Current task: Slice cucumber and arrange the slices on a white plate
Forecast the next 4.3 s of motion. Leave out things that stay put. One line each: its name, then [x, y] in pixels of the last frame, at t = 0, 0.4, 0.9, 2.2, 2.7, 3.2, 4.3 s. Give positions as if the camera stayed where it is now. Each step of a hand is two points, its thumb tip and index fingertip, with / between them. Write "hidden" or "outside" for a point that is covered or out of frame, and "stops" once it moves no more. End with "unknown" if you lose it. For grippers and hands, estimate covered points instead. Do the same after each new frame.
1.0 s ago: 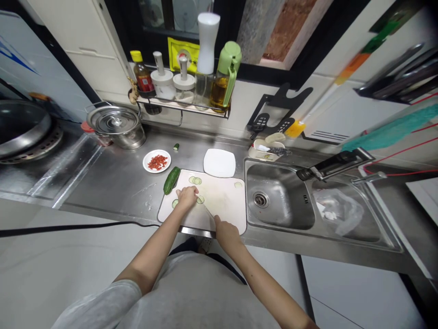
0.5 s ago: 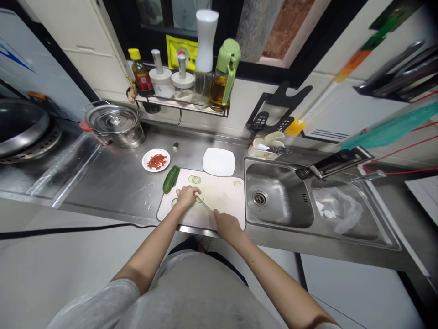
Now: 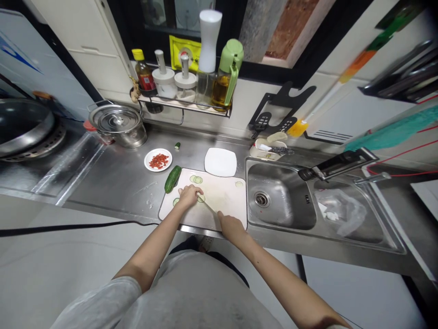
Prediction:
kitchen knife with black handle: [211, 210] [214, 213] [222, 219] [222, 219] [225, 211] [226, 213] [221, 212]
thin cucumber slice: [201, 197] [201, 198] [203, 199] [175, 200] stops
thin cucumber slice: [199, 180] [199, 180] [199, 180] [199, 180] [199, 180] [201, 181] [202, 200]
left hand: [196, 194]/[202, 194] [195, 194]/[201, 194] [199, 198]/[200, 197] [178, 199]/[176, 197] [199, 180]/[196, 178] [197, 181]/[199, 179] [198, 199]/[201, 197]
right hand: [227, 223]/[221, 218] [231, 228]/[223, 222] [234, 232]/[230, 230] [232, 231]/[229, 226] [234, 224]/[232, 221] [235, 225]/[233, 223] [229, 224]/[228, 223]

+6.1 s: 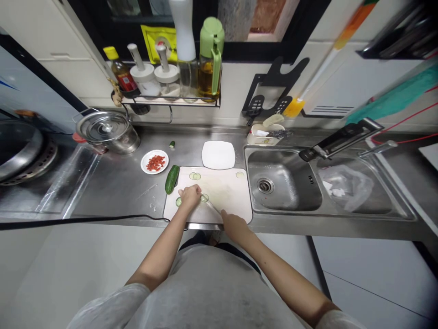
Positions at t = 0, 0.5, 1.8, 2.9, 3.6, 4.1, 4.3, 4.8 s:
kitchen knife with black handle: [216, 209] [216, 211] [222, 215] [229, 206] [217, 204] [214, 204] stops
thin cucumber slice: [204, 197] [205, 198] [190, 204] hidden [177, 204] stops
thin cucumber slice: [197, 176] [197, 176] [197, 176] [199, 176] [204, 193] stops
left hand: [199, 193]/[200, 193] [198, 194]/[200, 193] [188, 202]/[189, 200] [195, 177]/[197, 175] [197, 190]/[200, 188] stops
right hand: [230, 221]/[223, 217] [231, 225]/[225, 220] [234, 227]/[230, 223] [240, 219]/[236, 217] [230, 217]/[227, 215] [228, 216]/[224, 213] stops

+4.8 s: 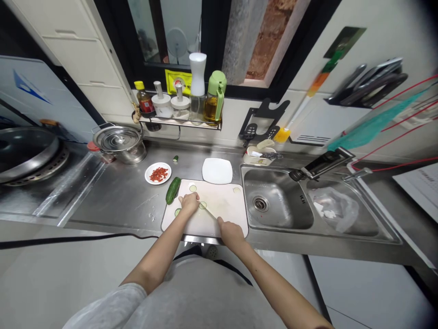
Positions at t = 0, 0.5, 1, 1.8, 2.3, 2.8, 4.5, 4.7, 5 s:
kitchen knife with black handle: [211, 215] [211, 211] [215, 214] [223, 222] [223, 223] hidden hidden hidden [221, 221]
thin cucumber slice: [203, 206] [202, 205] [203, 205] [205, 206] [206, 207] [181, 212] hidden hidden [177, 212]
thin cucumber slice: [193, 188] [193, 188] [193, 188] [193, 188] [193, 188] [193, 188] hidden [196, 191] [203, 206]
left hand: [198, 201]/[198, 200] [198, 201]/[203, 201] [197, 201]/[204, 201] [199, 203]/[202, 203] [201, 206]/[203, 204] [178, 212]/[178, 210] [193, 187]/[195, 187] [194, 191]/[195, 190] [200, 203]/[201, 201]
right hand: [226, 227]/[220, 223] [227, 223]/[222, 220] [232, 226]/[225, 222] [236, 234]/[231, 232] [235, 233]/[230, 230] unknown

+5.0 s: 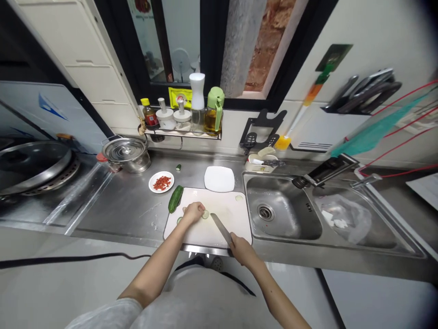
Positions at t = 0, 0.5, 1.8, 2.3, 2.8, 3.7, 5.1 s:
kitchen knife with black handle: [223, 230] [214, 226] [212, 223] [212, 223] [213, 223] [220, 232] [221, 224]
thin cucumber slice: [205, 214] [204, 216] [204, 216] [203, 216] [203, 216] [204, 216] [181, 221]
left hand: [201, 211]/[203, 209] [198, 212]/[200, 209] [200, 211]/[202, 211] [200, 211]/[202, 211] [199, 212]/[203, 211] [201, 214]/[201, 211] [178, 218]/[179, 216]
right hand: [232, 241]/[230, 240] [226, 237]/[225, 237] [226, 233]/[223, 232] [227, 234]/[223, 232] [228, 236]/[224, 234] [237, 248]/[231, 245] [230, 233]/[229, 233]

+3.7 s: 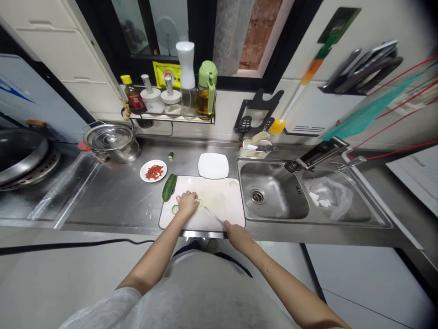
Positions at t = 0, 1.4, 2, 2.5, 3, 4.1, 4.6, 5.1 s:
kitchen knife with black handle: [216, 218] [217, 210] [240, 205] [240, 203] [239, 201] stops
white square plate: [214, 165] [214, 165] [214, 165] [214, 165] [214, 165] [216, 166] [217, 172] [208, 202]
thin cucumber slice: [200, 203] [176, 209] stops
left hand: [197, 201]/[196, 199] [173, 206]/[174, 205] [187, 204]/[187, 203] [196, 207]/[197, 206] [202, 186]/[199, 181] [199, 169]/[201, 166] [197, 175]/[197, 171] [186, 204]/[188, 199]
right hand: [232, 231]/[226, 229] [225, 218]/[224, 217] [241, 207]/[242, 210] [241, 208]/[242, 208] [241, 207]/[243, 204] [231, 169]/[229, 168] [235, 173]/[233, 172] [228, 202]/[226, 201]

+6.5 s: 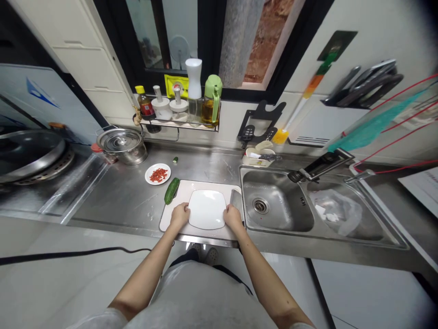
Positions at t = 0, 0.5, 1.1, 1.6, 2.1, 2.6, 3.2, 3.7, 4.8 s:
thin cucumber slice: [177, 213] [177, 213] [177, 212] [193, 209] [202, 205] [201, 199] [204, 199] [207, 193] [209, 194]
left hand: [187, 210]/[189, 204] [170, 215]/[171, 213] [175, 213]/[174, 212] [194, 208]/[190, 206] [199, 202]/[195, 209] [203, 201]/[196, 200] [205, 200]/[201, 196] [207, 195]/[204, 191] [207, 194]/[210, 189]
right hand: [227, 210]/[226, 209] [227, 213]/[229, 209] [226, 215]/[228, 207] [207, 204]/[203, 202] [207, 202]/[205, 205] [207, 203]/[205, 206] [208, 203]/[208, 204] [211, 197]/[209, 198] [212, 196]/[212, 197]

